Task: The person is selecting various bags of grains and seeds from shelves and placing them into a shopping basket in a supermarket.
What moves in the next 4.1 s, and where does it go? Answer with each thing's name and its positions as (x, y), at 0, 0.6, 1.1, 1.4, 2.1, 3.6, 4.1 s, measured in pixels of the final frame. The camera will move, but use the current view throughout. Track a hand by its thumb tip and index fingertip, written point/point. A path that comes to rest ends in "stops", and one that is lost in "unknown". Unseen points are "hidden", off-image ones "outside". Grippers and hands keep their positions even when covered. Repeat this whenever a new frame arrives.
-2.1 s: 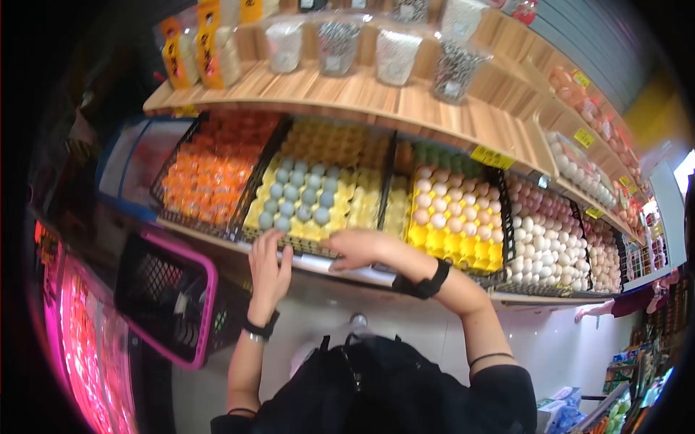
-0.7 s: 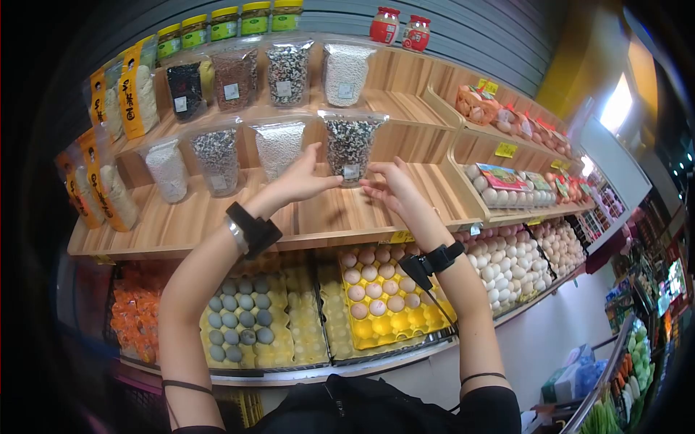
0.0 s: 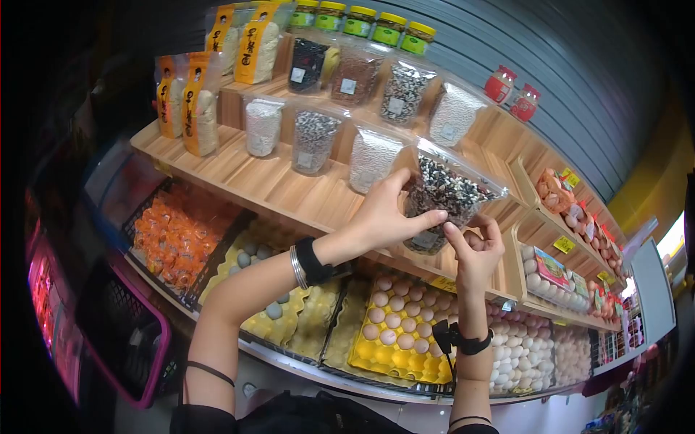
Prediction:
bag of black and white mixed grains: (443, 201) (149, 344) (130, 393) (118, 378) (108, 300) (126, 306) (129, 309)
left hand: (443, 216)/(426, 184) (153, 364)/(136, 344) (137, 402)/(127, 397) (122, 381)/(117, 381) (121, 377)/(113, 382) (120, 378)/(114, 382) (126, 381)/(109, 379)
right hand: (449, 227)/(469, 215) (168, 356)/(166, 339) (136, 391)/(128, 376) (116, 365)/(114, 360) (107, 293)/(109, 292) (130, 313)/(129, 303) (120, 314)/(120, 306)

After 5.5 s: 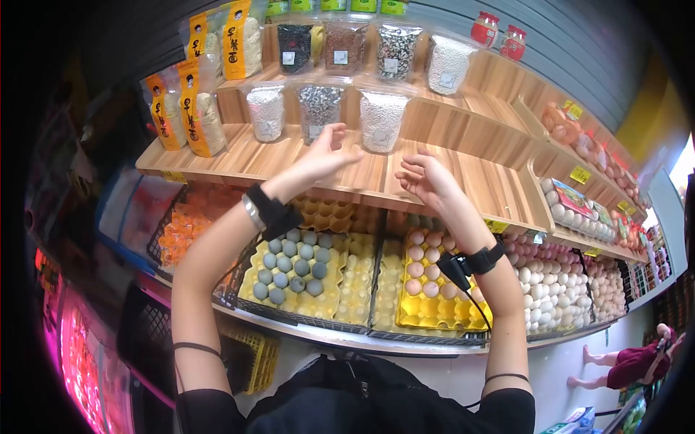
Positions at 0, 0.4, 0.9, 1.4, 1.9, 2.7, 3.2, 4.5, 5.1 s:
bag of white pearl grains: (381, 120) (384, 120) (419, 117) (279, 242) (184, 378) (170, 348) stops
left hand: (363, 151)/(343, 126) (385, 113)/(367, 105) (391, 131)/(374, 105) (241, 273)/(222, 236) (171, 385)/(167, 383) (182, 407)/(173, 410) (185, 408)/(176, 409) (181, 405)/(162, 407) (237, 211)/(233, 196)
right hand: (405, 157)/(415, 151) (379, 134)/(403, 117) (401, 135)/(428, 107) (263, 271)/(270, 221) (175, 383)/(168, 368) (163, 350)/(165, 342) (174, 351)/(175, 341) (247, 310)/(248, 302) (335, 157)/(337, 157)

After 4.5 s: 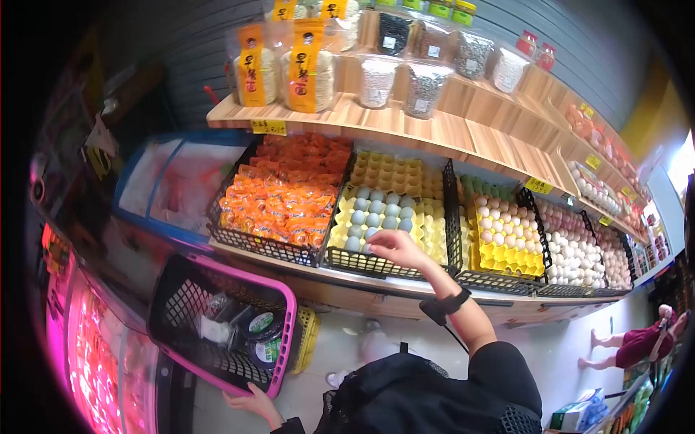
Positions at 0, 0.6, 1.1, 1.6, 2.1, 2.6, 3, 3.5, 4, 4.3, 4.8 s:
bag of gray speckled grains: (425, 90) (425, 90) (423, 91) (460, 96) (418, 216) (236, 297) (217, 310) (220, 311) (224, 309) (222, 307) (218, 305)
left hand: (247, 385)/(222, 392) (399, 147)/(394, 135) (418, 78)/(403, 78) (441, 75)/(431, 80) (382, 230)/(372, 228) (258, 396)/(246, 393) (241, 399)/(227, 404) (231, 380)/(219, 391) (234, 379)/(220, 389) (237, 379)/(222, 390) (243, 384)/(222, 390)
right hand: (371, 250)/(368, 243) (460, 122)/(456, 123) (441, 73)/(442, 76) (469, 69)/(469, 72) (442, 170)/(440, 169) (227, 273)/(228, 273) (204, 295)/(210, 293) (206, 293)/(211, 293) (208, 294)/(212, 288) (218, 300)/(212, 281) (242, 279)/(241, 272)

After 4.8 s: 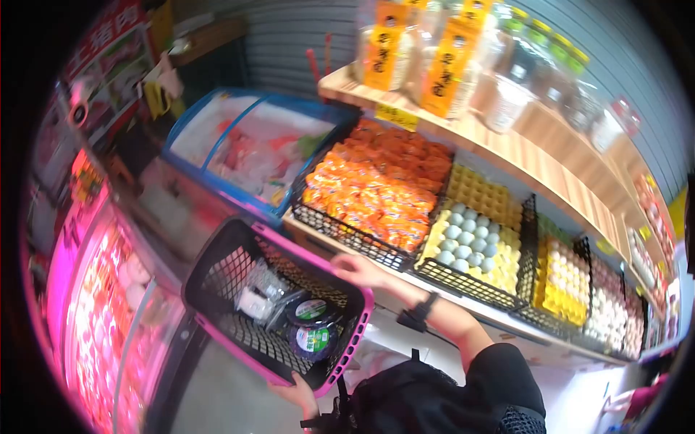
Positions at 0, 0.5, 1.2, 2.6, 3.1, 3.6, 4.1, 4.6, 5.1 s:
bag of fine white grains: (506, 105) (506, 105) (506, 105) (577, 158) (513, 274) (351, 316) (271, 320) (264, 315) (252, 306)
left hand: (292, 377)/(266, 380) (291, 374)/(266, 378) (383, 265)/(372, 254) (572, 122)/(564, 124) (501, 279)/(499, 272) (338, 349)/(313, 334) (285, 366)/(255, 377) stops
right hand: (333, 272)/(331, 264) (449, 296)/(446, 296) (528, 263)/(524, 257) (594, 137)/(599, 142) (529, 259)/(533, 253) (357, 285)/(363, 282) (261, 294)/(269, 294) (252, 297)/(254, 300) (237, 291)/(237, 278)

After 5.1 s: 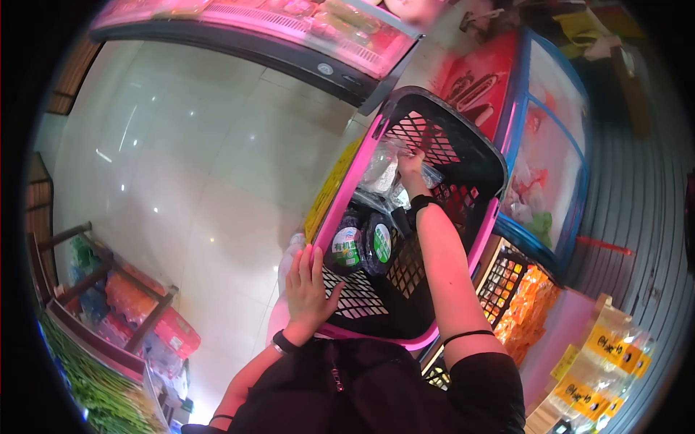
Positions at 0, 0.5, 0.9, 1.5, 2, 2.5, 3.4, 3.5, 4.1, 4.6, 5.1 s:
bag of white pearl grains: outside outside outside outside outside outside outside outside (425, 387) (386, 306) (408, 195)
left hand: (339, 283)/(317, 248) (342, 299)/(334, 263) (333, 291)/(330, 262) outside outside outside outside outside (423, 413)/(432, 389) (372, 326)/(375, 301) (335, 268)/(321, 248)
right hand: (400, 150)/(415, 148) (442, 257)/(443, 251) (453, 366)/(455, 360) outside outside outside outside outside (432, 397)/(433, 388) (392, 319)/(397, 302) (407, 199)/(424, 201)

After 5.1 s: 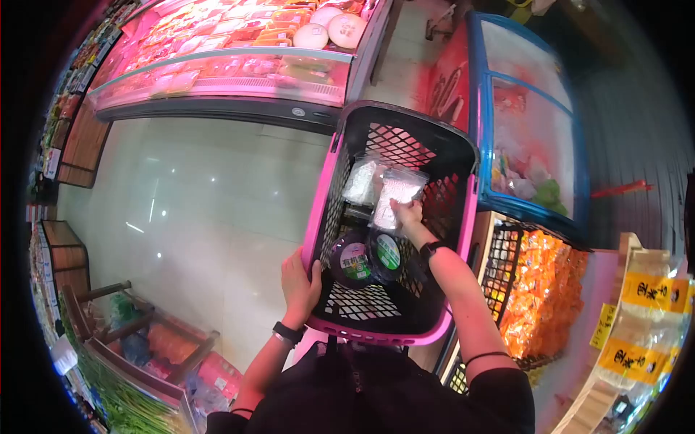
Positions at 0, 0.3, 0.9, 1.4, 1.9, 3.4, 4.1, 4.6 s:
bag of white pearl grains: (396, 200) (386, 183) stops
left hand: (318, 264)/(303, 248) (319, 262)/(304, 247) (321, 267)/(305, 250) (326, 275)/(303, 250) (444, 331)/(452, 302) outside unknown
right hand: (391, 201)/(410, 200) (383, 181)/(404, 179) (395, 211)/(397, 213) (469, 363)/(469, 356) outside/(491, 431) outside outside outside

